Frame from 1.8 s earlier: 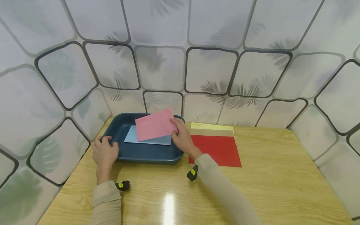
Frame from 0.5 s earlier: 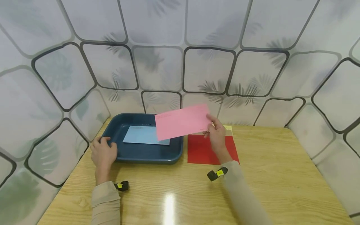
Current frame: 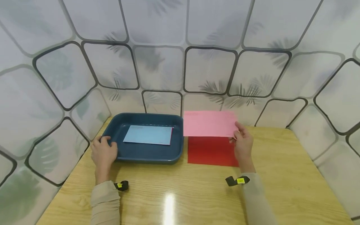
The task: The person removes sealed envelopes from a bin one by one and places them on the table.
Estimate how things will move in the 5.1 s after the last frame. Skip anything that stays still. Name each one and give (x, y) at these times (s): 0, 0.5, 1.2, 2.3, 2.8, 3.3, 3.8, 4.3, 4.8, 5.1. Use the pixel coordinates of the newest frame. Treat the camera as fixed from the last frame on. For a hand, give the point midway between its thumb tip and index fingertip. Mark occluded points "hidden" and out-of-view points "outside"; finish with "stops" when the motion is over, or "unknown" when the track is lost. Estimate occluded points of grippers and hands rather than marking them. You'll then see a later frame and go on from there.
pink envelope: (210, 124) (224, 127) (244, 127) (265, 140) (263, 139) (262, 138) (258, 136) stops
right hand: (234, 126) (249, 131) (268, 134) (286, 151) unknown

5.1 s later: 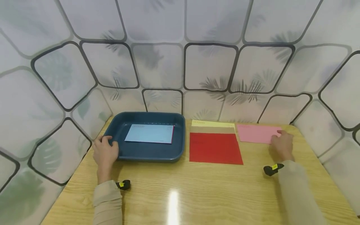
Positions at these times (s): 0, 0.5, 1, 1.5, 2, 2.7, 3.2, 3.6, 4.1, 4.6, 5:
right hand: (276, 134) (254, 120) (227, 121) (197, 126) (171, 133) (164, 139) (166, 142) (168, 145) stops

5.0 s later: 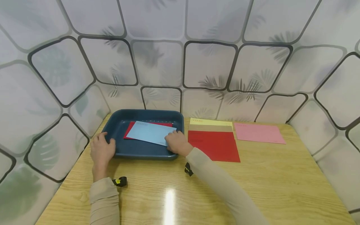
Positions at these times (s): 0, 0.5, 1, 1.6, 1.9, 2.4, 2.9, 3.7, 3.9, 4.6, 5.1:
light blue envelope: (152, 133) (152, 133) (152, 133) (149, 131) (148, 129) (148, 131) (151, 131) (149, 135) (149, 134) (150, 131) (157, 127)
right hand: (168, 145) (169, 144) (169, 144) (166, 142) (166, 139) (167, 135) (169, 131) (169, 132) (168, 131) (169, 128) (176, 125)

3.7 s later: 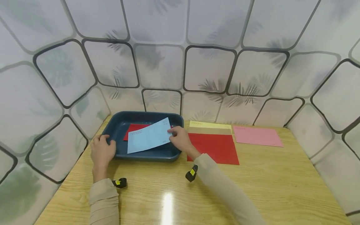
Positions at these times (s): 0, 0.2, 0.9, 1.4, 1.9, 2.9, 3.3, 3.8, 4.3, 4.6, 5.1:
light blue envelope: (150, 137) (149, 136) (151, 132) (157, 129) (164, 126) (191, 123) (196, 123) (204, 124) (212, 127) (218, 127) (230, 128)
right hand: (169, 134) (169, 133) (169, 129) (177, 127) (186, 126) (214, 125) (218, 126) (226, 128) (235, 131) (242, 131) (255, 133)

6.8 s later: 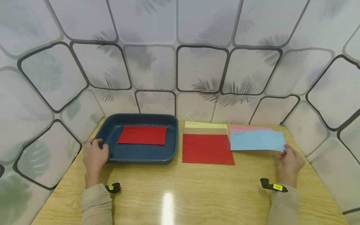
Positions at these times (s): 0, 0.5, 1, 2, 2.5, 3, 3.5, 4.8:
right hand: (284, 147) (283, 147) (281, 147) (280, 147) (279, 147) (280, 147) (280, 147) (276, 145)

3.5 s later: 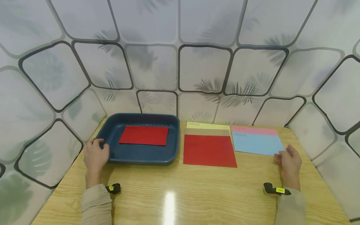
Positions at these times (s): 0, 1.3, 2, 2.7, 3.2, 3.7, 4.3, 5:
right hand: (284, 149) (280, 148) (264, 138) (248, 131) (235, 128) (217, 129) (188, 138) (164, 145)

